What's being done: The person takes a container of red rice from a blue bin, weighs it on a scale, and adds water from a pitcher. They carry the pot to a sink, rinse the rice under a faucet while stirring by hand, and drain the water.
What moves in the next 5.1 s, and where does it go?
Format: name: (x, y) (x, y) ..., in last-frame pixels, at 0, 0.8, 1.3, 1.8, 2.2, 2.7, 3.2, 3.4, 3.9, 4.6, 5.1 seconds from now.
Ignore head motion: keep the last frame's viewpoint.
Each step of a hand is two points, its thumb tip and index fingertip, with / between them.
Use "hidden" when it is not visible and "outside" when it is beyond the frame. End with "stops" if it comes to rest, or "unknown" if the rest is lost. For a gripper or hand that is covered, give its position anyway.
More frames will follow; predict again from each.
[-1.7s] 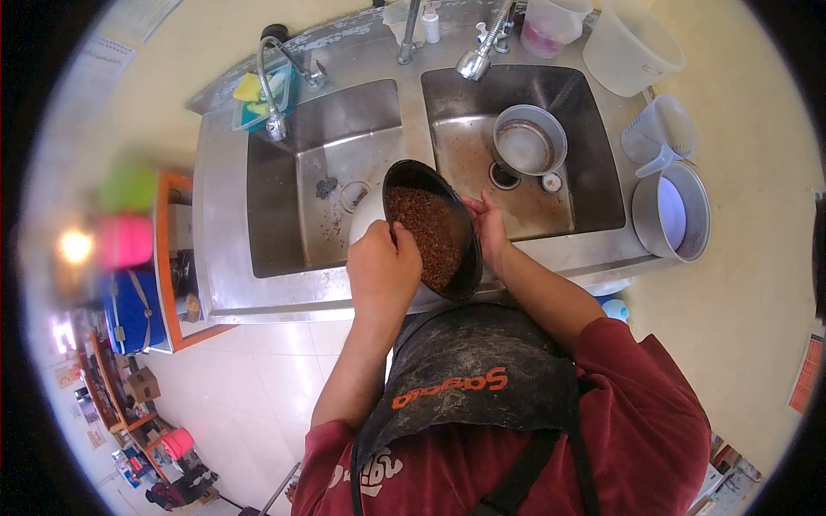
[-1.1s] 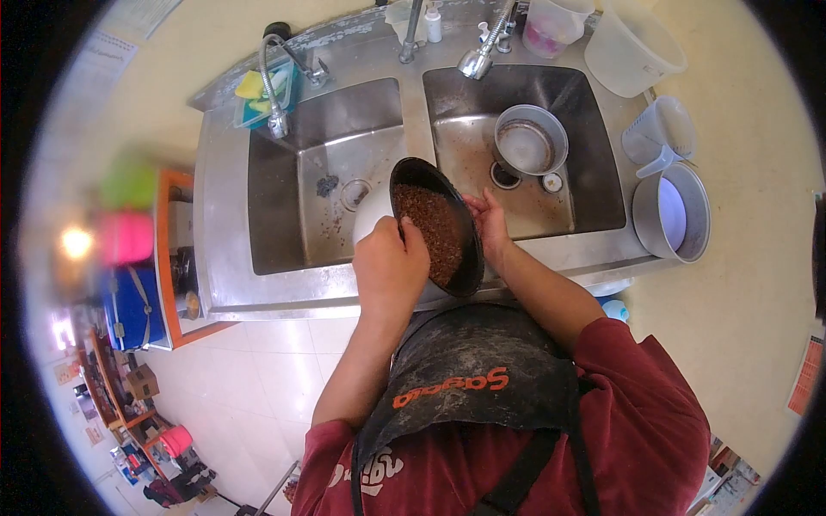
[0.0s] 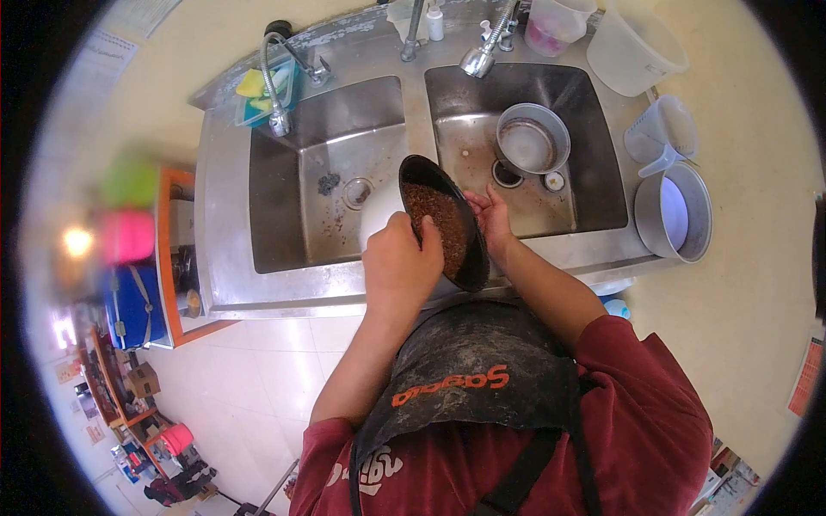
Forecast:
left hand: (427, 220)/(411, 239) (434, 216)/(418, 234) (444, 210)/(422, 232) (446, 209)/(426, 229) (447, 208)/(428, 228) (452, 205)/(432, 225) (457, 205)/(438, 224) (455, 206)/(438, 223) (458, 203)/(442, 221) (463, 202)/(446, 219) (465, 203)/(451, 216)

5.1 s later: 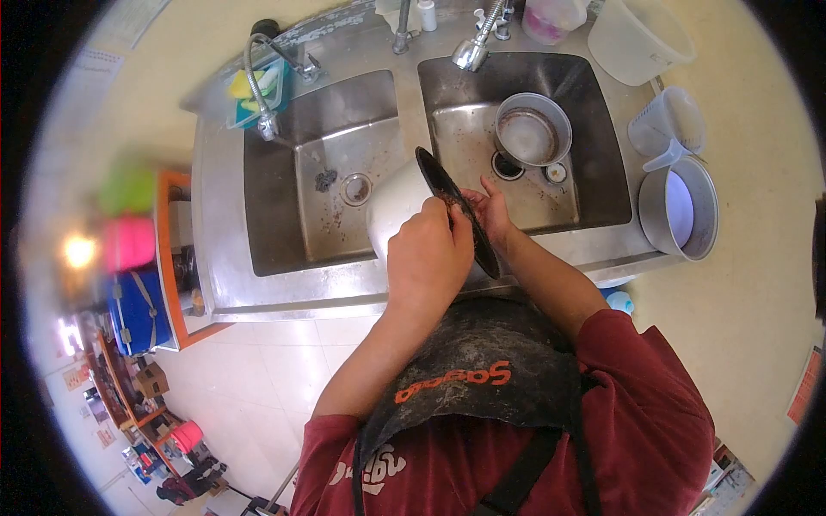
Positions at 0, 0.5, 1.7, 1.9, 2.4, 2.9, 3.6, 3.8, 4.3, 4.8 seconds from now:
metal pot of red rice with black interior: (430, 215) (431, 215) (434, 213) (435, 213) (436, 212) (435, 214) (395, 257) (396, 255) (396, 255) (402, 258)
left hand: (457, 211)/(442, 224) (461, 207)/(447, 223) (471, 205)/(454, 222) (473, 206)/(455, 221) (477, 205)/(458, 222) (467, 211)/(449, 228) (358, 301)/(358, 303) (365, 297)/(368, 293) (342, 239)/(336, 232) (364, 265)/(353, 252)
right hand: (485, 176)/(452, 192) (485, 176)/(453, 192) (485, 175)/(453, 192) (486, 175)/(453, 192) (488, 175)/(455, 189) (480, 179)/(455, 188) (467, 126)/(462, 140) (382, 141)/(393, 169) (427, 202)/(396, 195) (455, 261)/(440, 236)

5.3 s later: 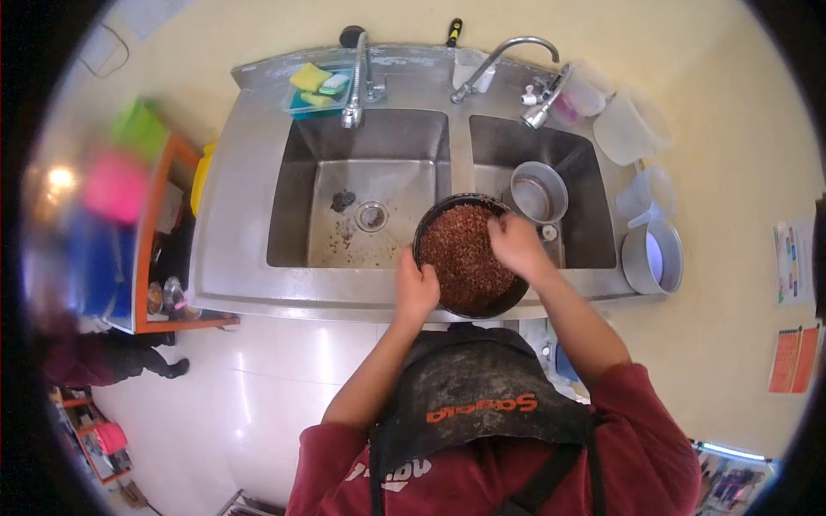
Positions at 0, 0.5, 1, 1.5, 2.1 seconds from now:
right hand: (492, 221)/(500, 230) (467, 254)/(469, 252) (472, 218)/(478, 220) (481, 285)/(476, 279) (645, 170)/(651, 169)

